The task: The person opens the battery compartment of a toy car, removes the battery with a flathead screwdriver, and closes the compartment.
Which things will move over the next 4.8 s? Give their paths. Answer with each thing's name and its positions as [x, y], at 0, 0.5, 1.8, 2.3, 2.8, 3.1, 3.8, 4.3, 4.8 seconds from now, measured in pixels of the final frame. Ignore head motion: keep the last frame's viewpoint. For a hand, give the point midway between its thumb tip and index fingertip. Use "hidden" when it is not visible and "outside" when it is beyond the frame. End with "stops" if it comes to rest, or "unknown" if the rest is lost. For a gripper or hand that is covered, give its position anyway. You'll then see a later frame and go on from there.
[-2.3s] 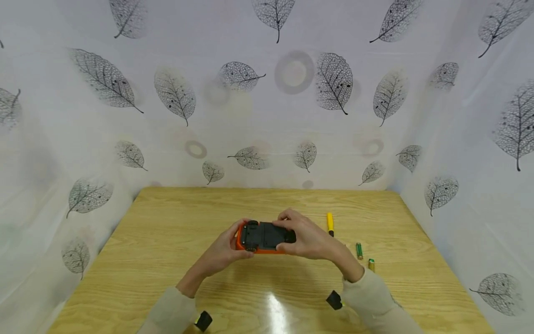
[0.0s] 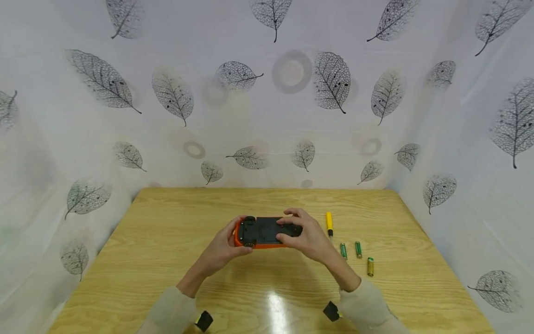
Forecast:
left hand: [250, 233] [251, 233] [247, 230] [246, 231] [247, 231] [247, 233] [248, 228] [240, 219] [244, 222]
right hand: [277, 231] [277, 231] [295, 227] [295, 230] [295, 232] stops

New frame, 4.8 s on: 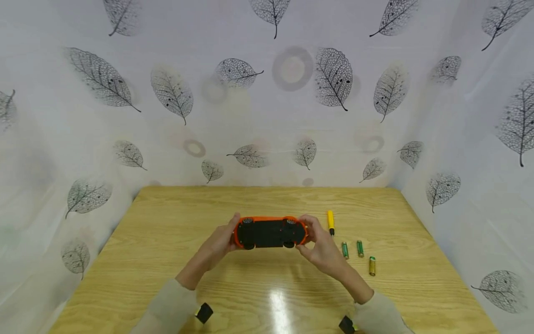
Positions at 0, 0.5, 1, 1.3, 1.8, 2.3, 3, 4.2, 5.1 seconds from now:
orange toy car: [270, 232] [270, 233] [268, 232] [269, 231] [269, 230] [270, 230] [271, 229] [271, 233] [271, 245]
left hand: [245, 221] [247, 225] [248, 227] [247, 226] [246, 227] [247, 228] [248, 228] [250, 234] [249, 247]
right hand: [296, 235] [296, 233] [296, 225] [294, 227] [294, 230] [294, 229] [293, 228] [293, 235] [289, 247]

